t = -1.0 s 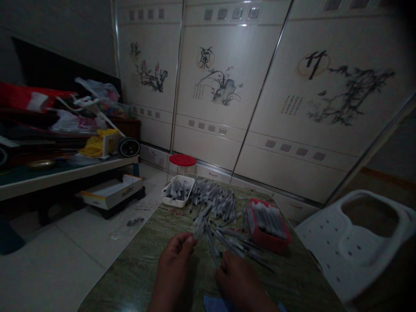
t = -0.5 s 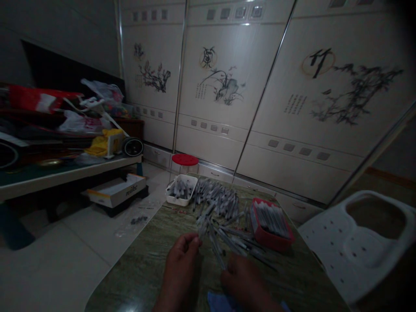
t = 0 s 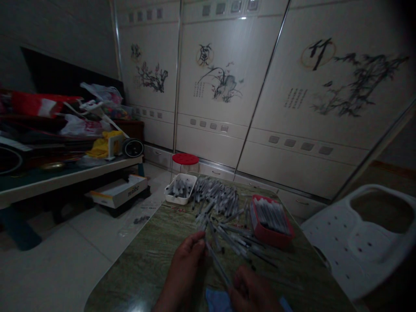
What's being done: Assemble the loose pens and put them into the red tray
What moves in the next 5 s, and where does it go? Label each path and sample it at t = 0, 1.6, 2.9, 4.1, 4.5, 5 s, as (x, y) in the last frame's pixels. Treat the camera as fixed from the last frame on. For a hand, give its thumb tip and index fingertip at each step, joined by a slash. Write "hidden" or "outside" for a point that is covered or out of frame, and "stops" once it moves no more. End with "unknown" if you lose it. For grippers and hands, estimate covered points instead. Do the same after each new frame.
translucent pen barrel: (220, 265) hidden hidden hidden hidden (260, 282)
thin black pen refill: (263, 258) (263, 258) (258, 259) (265, 261) (269, 261) (274, 260)
left hand: (206, 241)/(205, 235) (218, 242)/(216, 239) (230, 257)/(233, 254) (236, 261)/(238, 257) (265, 262)/(261, 265) (258, 254)/(256, 259)
right hand: (235, 294)/(235, 293) (292, 268)/(283, 266) (279, 270)/(275, 271) (283, 270)/(283, 277) (275, 277)/(276, 284) (297, 273)/(300, 286)

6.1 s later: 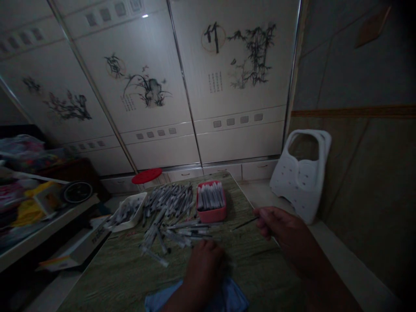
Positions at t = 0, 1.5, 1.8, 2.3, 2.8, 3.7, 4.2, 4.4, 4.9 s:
translucent pen barrel: hidden hidden (218, 257) (216, 262) (209, 262) (186, 259) (195, 258) (198, 259) (200, 262)
thin black pen refill: (246, 224) (212, 234) (210, 241) hidden hidden hidden hidden hidden hidden
right hand: (261, 208)/(253, 214) (225, 217)/(221, 225) (211, 224)/(211, 231) (200, 236)/(203, 245) (188, 247)/(189, 241) (192, 254)/(189, 258) (183, 245)/(185, 245) (182, 247)/(183, 246) (184, 251)/(184, 250)

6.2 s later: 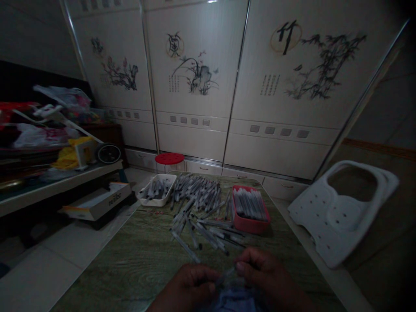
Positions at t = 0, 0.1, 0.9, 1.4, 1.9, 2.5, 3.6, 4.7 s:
translucent pen barrel: (226, 275) (226, 274) (226, 274) (227, 274) (226, 274) (227, 273) hidden (169, 226)
right hand: (237, 264)/(241, 274) (236, 261)/(245, 277) (240, 251)/(238, 268) (239, 253)/(237, 269) (238, 258)/(237, 271) (240, 256)/(245, 273) (241, 262)/(238, 265) (231, 239)/(228, 241)

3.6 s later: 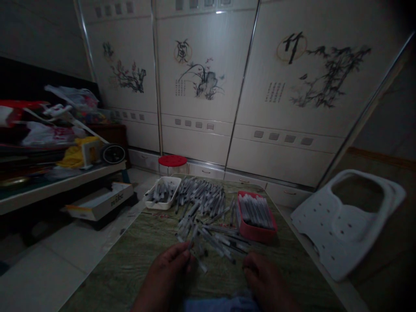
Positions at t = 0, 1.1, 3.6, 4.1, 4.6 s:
right hand: (249, 271)/(246, 275) (238, 246)/(235, 248) (253, 311)/(245, 307) outside (239, 301)/(241, 302)

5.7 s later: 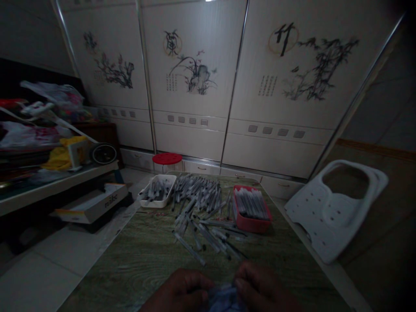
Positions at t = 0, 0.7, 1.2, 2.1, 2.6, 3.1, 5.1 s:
translucent pen: (222, 288) (223, 286) (220, 286) (210, 266) (210, 265) (185, 245) hidden
left hand: (210, 299)/(212, 294) (208, 300)/(213, 296) (213, 298)/(216, 298) (200, 266)/(201, 262) (197, 257)/(198, 257) (179, 233)/(179, 239) (211, 255)/(214, 253)
right hand: (235, 282)/(241, 296) (236, 277)/(241, 287) (233, 286)/(236, 289) unknown

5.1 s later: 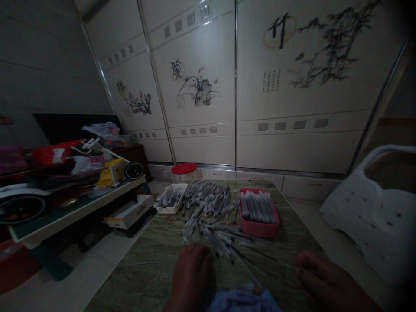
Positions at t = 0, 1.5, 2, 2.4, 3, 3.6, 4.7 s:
thin black pen refill: (272, 258) (293, 257) (274, 272) (266, 273) (263, 269) (252, 263) hidden
translucent pen barrel: hidden hidden (230, 268) (228, 267) (231, 271) (235, 270) (203, 251)
left hand: (208, 256)/(212, 255) (239, 264)/(243, 267) (216, 273)/(224, 273) (215, 275)/(224, 274) (219, 275)/(227, 278) (226, 273)/(231, 275) (200, 256)/(207, 256)
right hand: (292, 269)/(301, 281) (311, 267)/(315, 279) (304, 286)/(309, 293) (298, 282)/(302, 290) (289, 268)/(294, 278) (266, 260)/(267, 270) (234, 266)/(228, 269)

